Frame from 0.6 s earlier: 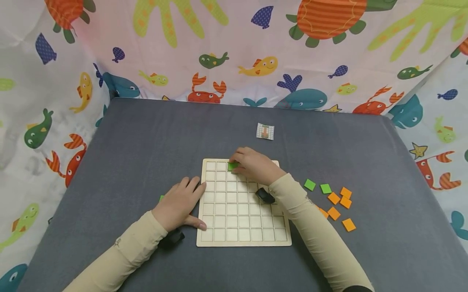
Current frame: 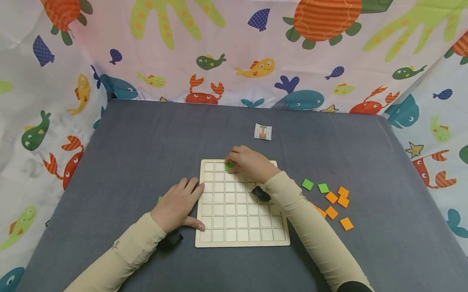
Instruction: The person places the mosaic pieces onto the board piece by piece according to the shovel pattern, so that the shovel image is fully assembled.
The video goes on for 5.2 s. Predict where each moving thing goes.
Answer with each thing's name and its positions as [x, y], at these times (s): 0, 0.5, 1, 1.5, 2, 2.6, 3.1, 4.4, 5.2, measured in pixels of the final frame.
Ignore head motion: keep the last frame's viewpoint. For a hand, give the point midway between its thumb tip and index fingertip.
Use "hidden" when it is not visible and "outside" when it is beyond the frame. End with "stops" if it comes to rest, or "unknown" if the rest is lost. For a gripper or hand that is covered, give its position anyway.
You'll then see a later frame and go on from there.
green square mosaic tile: [307, 184] [307, 184] [307, 184] [307, 182] [307, 183] [283, 166] [245, 164] [240, 167] [240, 167]
right hand: [229, 168] [265, 166] [304, 181] [307, 184] [307, 184] [281, 170] [244, 166] [241, 170] [297, 169]

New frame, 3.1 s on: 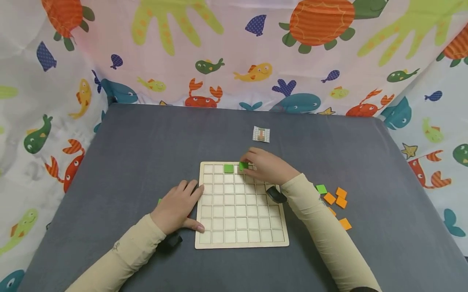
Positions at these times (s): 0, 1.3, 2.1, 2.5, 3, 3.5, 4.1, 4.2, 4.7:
green square mosaic tile: [321, 189] [321, 189] [321, 189] [321, 189] [322, 187] [316, 180] [291, 160] [285, 157] [261, 163]
right hand: [243, 168] [240, 172] [294, 170] [317, 186] [318, 189] [314, 180] [290, 162] [284, 160] [259, 165]

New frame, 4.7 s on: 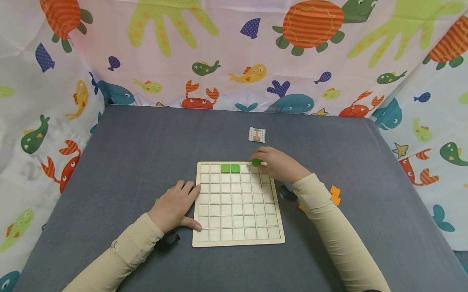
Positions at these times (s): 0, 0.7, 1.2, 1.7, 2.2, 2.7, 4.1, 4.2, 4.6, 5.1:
green square mosaic tile: [257, 162] [245, 168] stops
orange square mosaic tile: [335, 191] [335, 191] [335, 191] [335, 191] [335, 191] [334, 189] [279, 168] [272, 168] [250, 173] [239, 177]
right hand: [255, 165] [245, 170] [250, 171] [304, 182] [331, 191] [331, 189] [278, 170] [271, 171] [250, 176] [238, 180]

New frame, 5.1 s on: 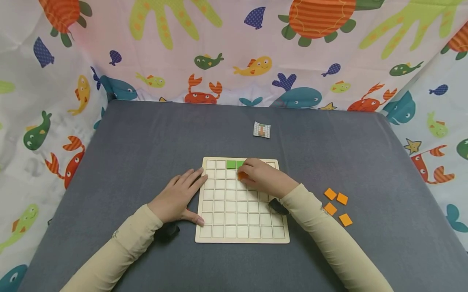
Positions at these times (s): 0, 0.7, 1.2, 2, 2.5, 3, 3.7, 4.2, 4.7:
orange square mosaic tile: [342, 199] [342, 199] [342, 199] [342, 199] [342, 199] [342, 198] [325, 186] [275, 181] [244, 180]
right hand: [242, 177] [241, 177] [244, 177] [316, 183] [343, 196] [340, 201] [324, 189] [276, 184] [247, 184]

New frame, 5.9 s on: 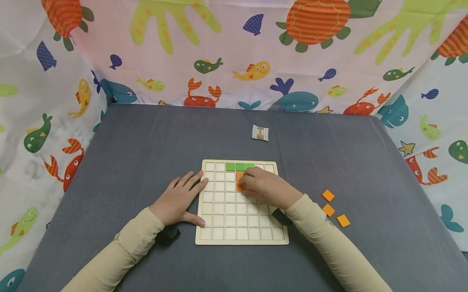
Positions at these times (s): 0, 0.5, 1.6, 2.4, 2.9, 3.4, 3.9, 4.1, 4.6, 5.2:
orange square mosaic tile: [343, 221] hidden [342, 219] [346, 212] [312, 191] [265, 188] [246, 197] [244, 198] stops
right hand: [245, 189] [283, 195] [333, 216] [343, 213] [310, 196] [266, 191] [248, 200] [245, 201] stops

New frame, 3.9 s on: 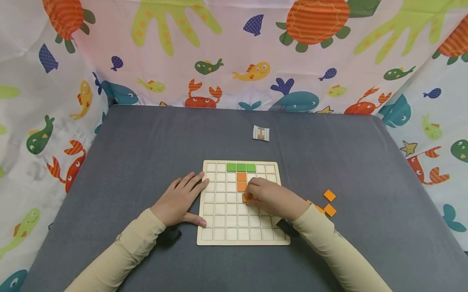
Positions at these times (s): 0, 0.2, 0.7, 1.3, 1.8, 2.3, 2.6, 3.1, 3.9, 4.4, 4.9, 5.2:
orange square mosaic tile: [329, 195] [329, 195] [329, 195] [329, 195] [329, 195] [330, 194] [330, 194] [327, 193] [262, 194] [244, 209] stops
right hand: [249, 200] [246, 201] [244, 200] [243, 200] [269, 191] [323, 195] [324, 197] [323, 194] [262, 197] [244, 210] stops

